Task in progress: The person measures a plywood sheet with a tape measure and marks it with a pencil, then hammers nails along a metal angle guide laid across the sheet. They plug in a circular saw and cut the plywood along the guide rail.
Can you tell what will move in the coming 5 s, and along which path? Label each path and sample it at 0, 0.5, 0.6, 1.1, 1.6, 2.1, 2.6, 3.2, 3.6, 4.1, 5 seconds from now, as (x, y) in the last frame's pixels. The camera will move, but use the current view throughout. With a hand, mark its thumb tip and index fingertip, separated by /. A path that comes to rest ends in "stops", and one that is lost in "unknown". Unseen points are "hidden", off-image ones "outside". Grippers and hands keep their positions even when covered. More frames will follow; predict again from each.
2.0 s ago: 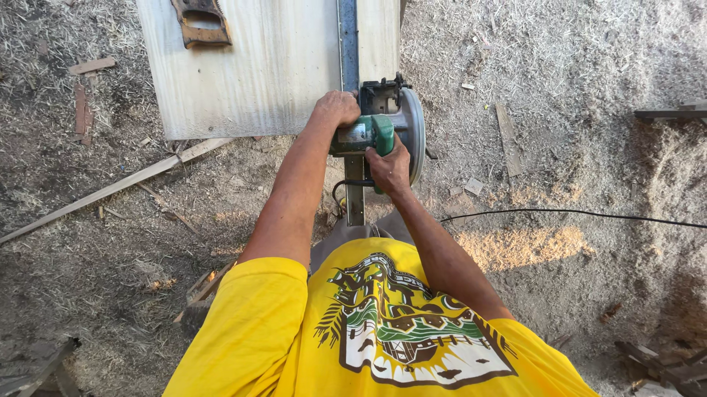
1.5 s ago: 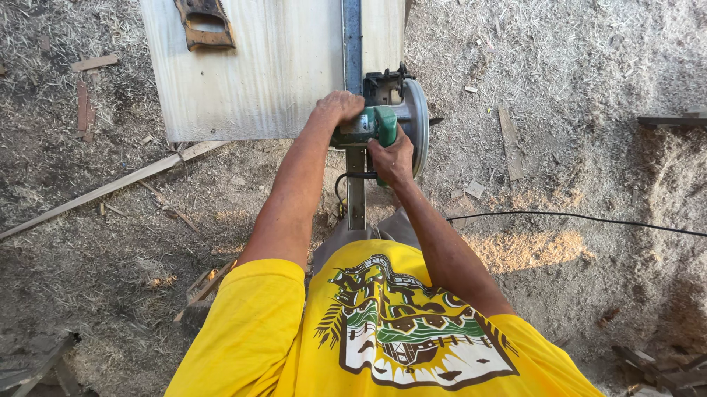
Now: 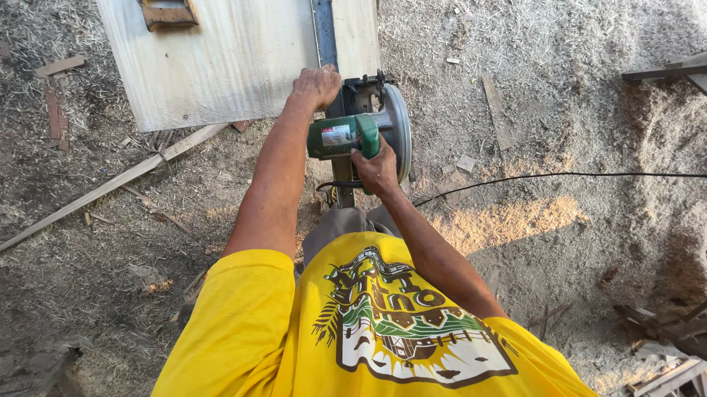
green circular saw: (366, 131) (365, 131) (365, 130) (365, 122) (366, 118) (364, 115) (365, 113) (363, 107) (365, 104) (365, 98) (366, 91)
left hand: (334, 73)/(332, 75) (337, 73)/(333, 75) (336, 73)/(332, 76) (336, 78)/(336, 79) stops
right hand: (353, 152)/(360, 141) (354, 151)/(360, 141) (355, 150)/(361, 138) (355, 143)/(360, 136) (356, 140)/(360, 134) (355, 137)/(359, 130) (354, 135)/(360, 129) (352, 127)/(358, 122) (353, 126)/(360, 120) (353, 120)/(360, 115) (353, 114)/(361, 109)

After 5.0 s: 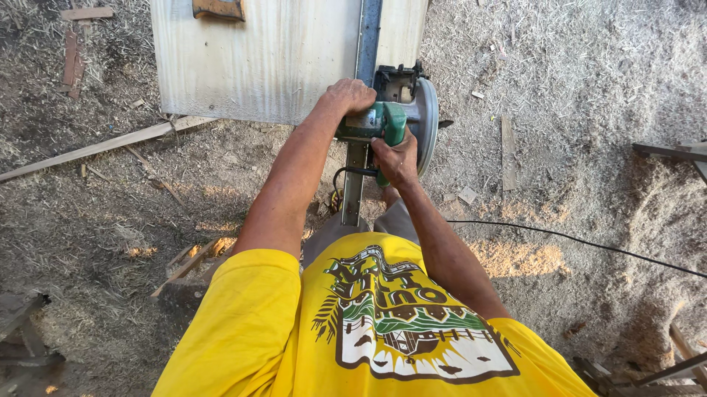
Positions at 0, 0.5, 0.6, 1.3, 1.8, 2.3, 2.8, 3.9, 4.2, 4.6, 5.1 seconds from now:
green circular saw: (392, 119) (394, 116) (394, 114) (394, 108) (384, 106) (381, 102) (386, 97) (385, 137) stops
left hand: (368, 94)/(366, 100) (366, 99)/(364, 103) (366, 98)/(365, 101) (369, 80)/(358, 88) (450, 79)/(429, 82) (426, 60)/(396, 60) (348, 82)/(332, 83) (347, 121)/(333, 118) stops
right hand: (375, 138)/(383, 134) (376, 136)/(385, 132) (377, 134)/(385, 131) (373, 125)/(381, 119) (363, 116)/(372, 110) (352, 113)/(360, 108) (367, 107)/(376, 104) (365, 146)/(386, 143) (367, 147)/(385, 141) stops

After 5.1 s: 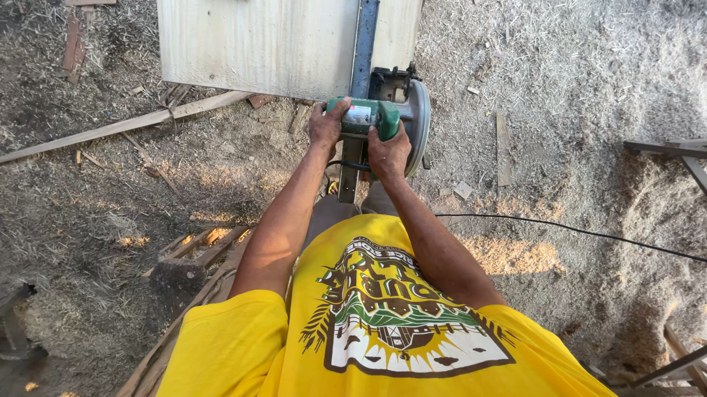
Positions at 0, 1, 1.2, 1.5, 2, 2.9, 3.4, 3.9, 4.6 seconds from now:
green circular saw: (384, 116) (389, 102) (389, 100) (388, 96) (391, 93) (393, 85) (393, 80) (396, 72) (397, 61)
left hand: (348, 99)/(335, 101) (351, 84)/(339, 88) (351, 82)/(339, 86) (351, 77)/(338, 82) (352, 73)/(341, 79) (353, 63)/(344, 70) (352, 60)/(344, 67) (356, 49)/(348, 58) (357, 40)/(345, 51)
right hand: (372, 127)/(385, 119) (375, 115)/(387, 105) (375, 113)/(387, 103) (376, 109)/(388, 98) (378, 106)/(389, 96) (380, 97)/(390, 87) (380, 92)/(390, 83) (383, 83)/(393, 73) (384, 74)/(393, 63)

